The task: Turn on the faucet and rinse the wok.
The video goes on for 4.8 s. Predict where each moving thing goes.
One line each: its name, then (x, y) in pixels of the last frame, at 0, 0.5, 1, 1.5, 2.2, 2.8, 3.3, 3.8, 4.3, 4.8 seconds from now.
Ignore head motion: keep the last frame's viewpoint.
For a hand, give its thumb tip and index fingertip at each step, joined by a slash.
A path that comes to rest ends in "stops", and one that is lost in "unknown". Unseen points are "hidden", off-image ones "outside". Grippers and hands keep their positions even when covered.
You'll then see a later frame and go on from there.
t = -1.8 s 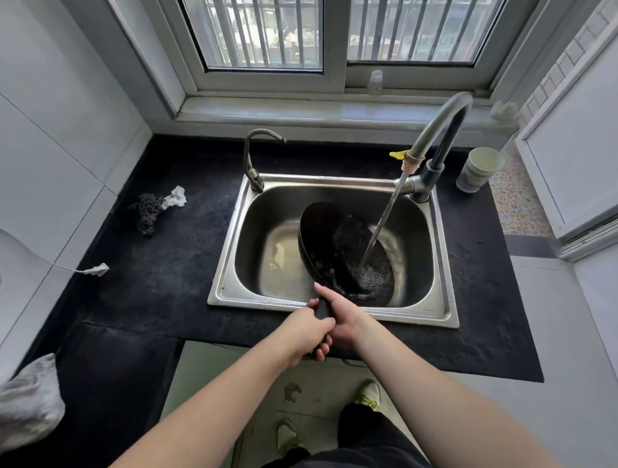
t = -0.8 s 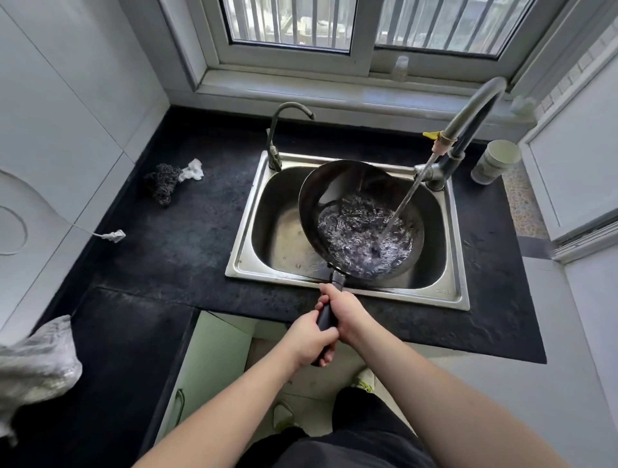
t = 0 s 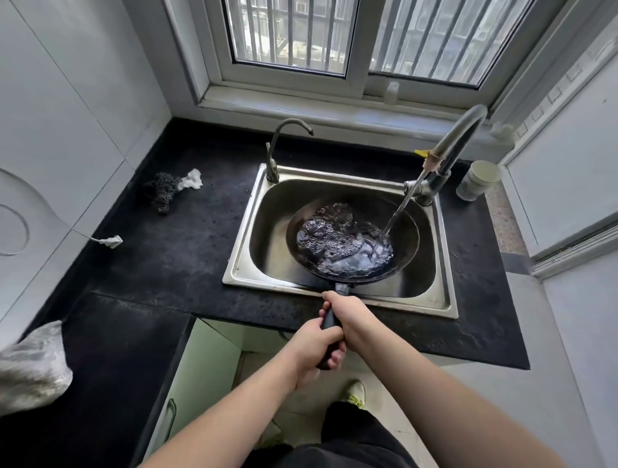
black wok with long handle: (352, 239) (336, 228) (345, 222) (350, 219) (338, 237) (335, 242) (340, 235) (352, 207) (342, 195) (348, 181)
left hand: (340, 338)/(341, 336) (324, 338)/(324, 332) (324, 356)/(326, 347) (336, 357)/(337, 352) (326, 323)/(325, 324) (349, 279)/(348, 278) (337, 312)/(329, 278) (334, 327)/(329, 326) (328, 332)/(324, 331) (337, 322)/(333, 310)
right hand: (324, 297)/(326, 305) (306, 293)/(316, 301) (309, 311)/(316, 320) (322, 306)/(320, 325) (315, 294)/(309, 305) (328, 262)/(327, 268) (317, 268)/(329, 285) (312, 284)/(323, 291) (308, 289)/(316, 301) (318, 281)/(320, 295)

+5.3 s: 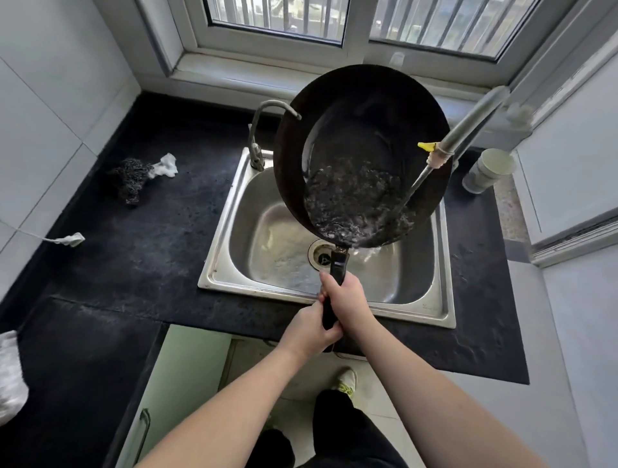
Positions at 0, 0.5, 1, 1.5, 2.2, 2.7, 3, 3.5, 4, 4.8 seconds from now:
black wok with long handle: (362, 157) (368, 154) (365, 158) (369, 166) (348, 218) (330, 251) (327, 266) (343, 264) (350, 242) (351, 231)
left hand: (338, 320)/(331, 304) (347, 320)/(340, 298) (343, 320)/(336, 303) (345, 332)/(339, 314) (337, 368)/(342, 361) (317, 369)/(316, 375) (321, 332)/(315, 342) (349, 289)/(341, 303) (353, 295)/(347, 305) (319, 287)/(308, 298)
right hand: (323, 275)/(324, 289) (329, 274)/(331, 290) (326, 274)/(329, 288) (329, 283)/(330, 300) (322, 318)/(317, 338) (306, 328)/(300, 340) (308, 303)/(305, 311) (327, 274)/(321, 294) (321, 275)/(318, 284) (301, 255)/(299, 268)

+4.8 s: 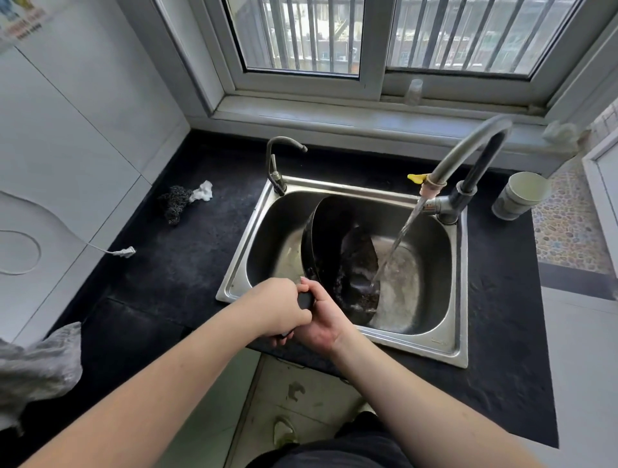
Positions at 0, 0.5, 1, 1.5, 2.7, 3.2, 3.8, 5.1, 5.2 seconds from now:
black wok with long handle: (341, 259) (332, 246) (343, 238) (357, 278) (394, 284) (382, 284) (362, 282) (408, 266) (411, 267)
left hand: (300, 311)/(293, 319) (286, 262)/(273, 272) (287, 222)/(275, 215) (314, 239)/(319, 224) (439, 226)/(417, 227) (412, 224)/(407, 242) (377, 209)/(362, 233) (429, 288)/(421, 296) (422, 282)/(410, 279)
right hand: (294, 279)/(291, 290) (277, 240)/(253, 244) (286, 212)/(261, 217) (309, 240)/(294, 243) (452, 288)/(444, 290) (452, 246)/(439, 246) (451, 230)/(437, 229) (414, 201)/(412, 198) (415, 200)/(413, 198)

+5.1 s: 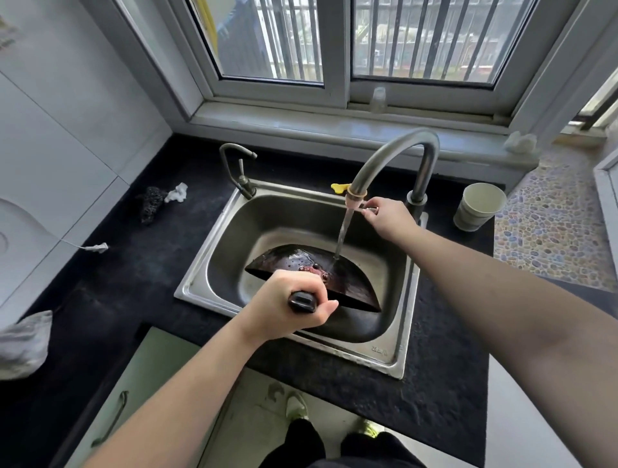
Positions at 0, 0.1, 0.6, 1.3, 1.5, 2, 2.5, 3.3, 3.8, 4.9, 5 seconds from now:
black wok with long handle: (314, 274) (316, 275) (310, 277) (325, 274) (331, 278) (340, 277) (334, 271) (278, 242) (258, 253) (308, 279) (306, 277)
left hand: (333, 297)/(322, 304) (324, 291)/(314, 287) (297, 275)/(289, 290) (349, 282)/(336, 294) (354, 285)/(342, 296) (340, 271)/(328, 279) (322, 245)/(312, 248) (254, 162)/(249, 180) (288, 189)/(267, 205) (334, 222)/(314, 236) (328, 221)/(315, 231)

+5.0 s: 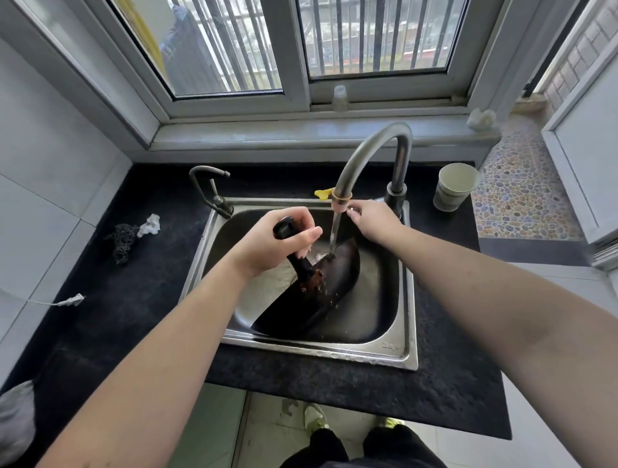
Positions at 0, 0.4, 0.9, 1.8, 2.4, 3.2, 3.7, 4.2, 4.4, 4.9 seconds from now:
black wok with long handle: (308, 291) (302, 285) (284, 280) (271, 276) (272, 280) (284, 284) (290, 286) (279, 284) (274, 285) (278, 290)
left hand: (319, 229)/(307, 242) (300, 212)/(296, 219) (264, 198)/(265, 202) (224, 181)/(216, 192) (217, 187)/(205, 201) (262, 189)/(253, 200) (273, 189)/(266, 198) (229, 196)/(219, 208) (207, 204)/(200, 218) (230, 202)/(219, 213)

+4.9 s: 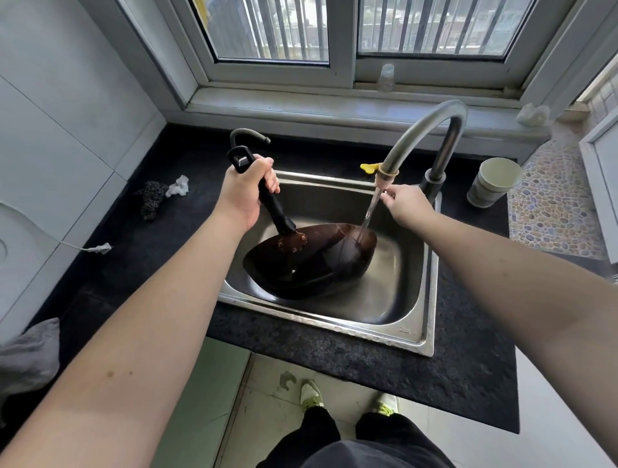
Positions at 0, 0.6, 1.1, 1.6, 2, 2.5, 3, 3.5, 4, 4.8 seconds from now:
black wok with long handle: (310, 260) (330, 264) (347, 277) (362, 299) (346, 290) (334, 280) (333, 280) (336, 269) (358, 265) (343, 260)
left hand: (274, 166)/(263, 175) (327, 174)/(323, 185) (375, 212)/(369, 226) (372, 298)/(384, 294) (352, 304)/(356, 280) (342, 300)/(350, 317) (352, 312)/(352, 319) (335, 340)/(329, 343) (338, 351)/(329, 356) (350, 358)/(341, 357)

